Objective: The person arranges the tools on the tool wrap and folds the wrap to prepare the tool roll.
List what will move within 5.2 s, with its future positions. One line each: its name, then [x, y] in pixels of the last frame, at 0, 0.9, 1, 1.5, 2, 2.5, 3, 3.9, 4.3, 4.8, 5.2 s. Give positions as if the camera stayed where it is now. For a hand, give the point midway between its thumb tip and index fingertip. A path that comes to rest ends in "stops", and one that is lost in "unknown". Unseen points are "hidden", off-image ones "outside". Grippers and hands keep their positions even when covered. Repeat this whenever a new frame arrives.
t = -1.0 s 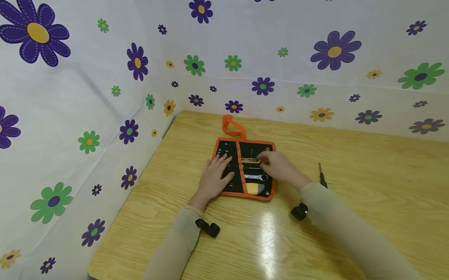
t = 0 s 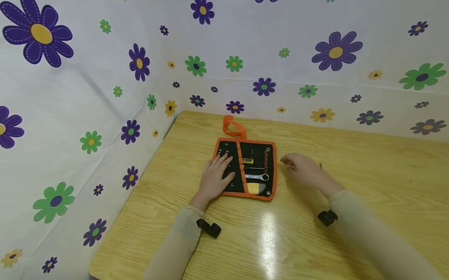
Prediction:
black-handled screwdriver: [321, 166] [322, 183] [320, 183] [304, 173] [279, 163] [262, 153] [254, 152] [248, 152] [252, 153] [249, 153] [245, 153]
right hand: [283, 164] [316, 176] [315, 176] [302, 168] [280, 158] [262, 148] [256, 148] [250, 153] [260, 153] [258, 155] [251, 154]

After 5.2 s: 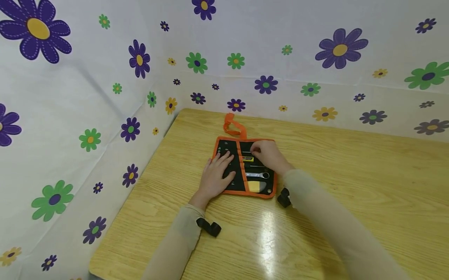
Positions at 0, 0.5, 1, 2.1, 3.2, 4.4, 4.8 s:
black tool roll with orange trim: [245, 167] [245, 167] [245, 166] [251, 159] [252, 156] [250, 162] [250, 163]
right hand: [252, 153] [254, 171] [254, 189] [264, 169] [267, 163] [260, 165] [261, 166]

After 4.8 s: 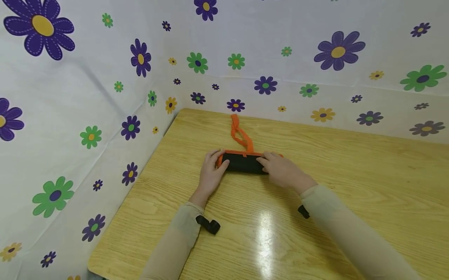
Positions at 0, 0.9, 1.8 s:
right hand: [260, 165] [264, 164] [266, 157]

